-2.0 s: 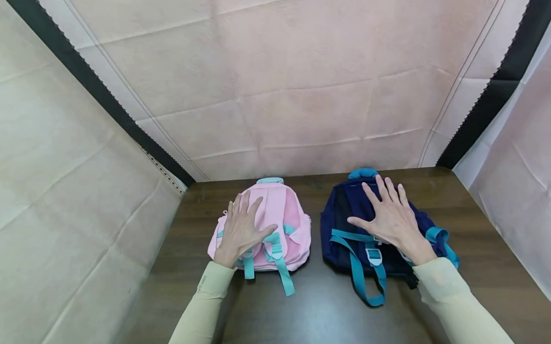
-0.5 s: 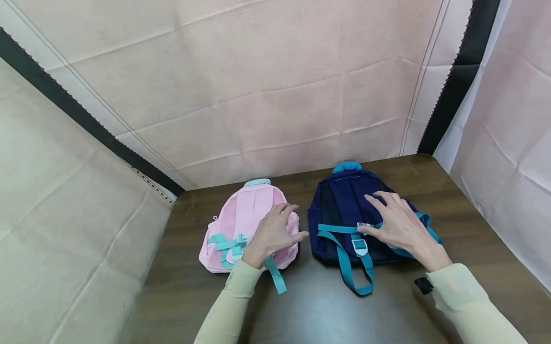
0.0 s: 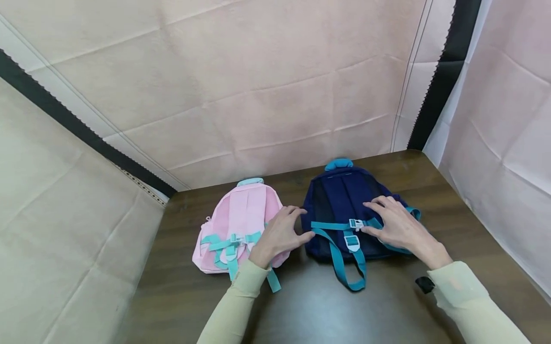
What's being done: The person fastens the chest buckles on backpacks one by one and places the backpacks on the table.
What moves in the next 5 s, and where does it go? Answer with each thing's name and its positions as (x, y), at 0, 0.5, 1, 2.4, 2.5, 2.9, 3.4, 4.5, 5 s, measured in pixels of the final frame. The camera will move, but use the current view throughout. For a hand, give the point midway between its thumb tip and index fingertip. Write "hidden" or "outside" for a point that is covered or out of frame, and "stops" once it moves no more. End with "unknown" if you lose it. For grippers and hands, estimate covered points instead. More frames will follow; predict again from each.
left hand: (309, 223) (327, 227) (342, 228) (353, 223) stops

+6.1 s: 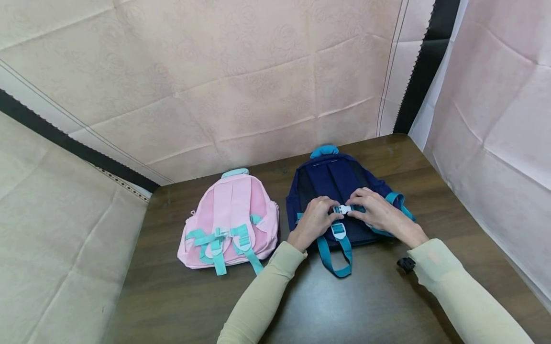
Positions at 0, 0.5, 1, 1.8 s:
left hand: (340, 211) (341, 211) (339, 211) (326, 214)
right hand: (346, 211) (345, 212) (345, 212) (335, 209)

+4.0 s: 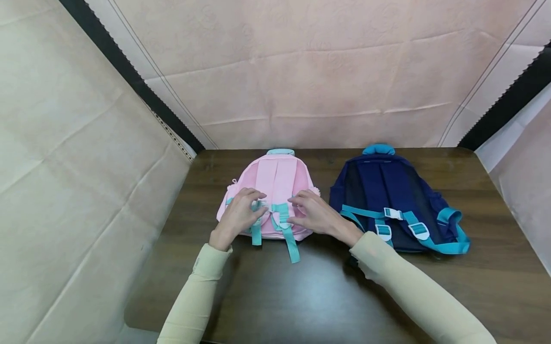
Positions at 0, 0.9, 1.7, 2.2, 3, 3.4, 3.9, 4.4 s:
right hand: (286, 211) (267, 208) (269, 208) stops

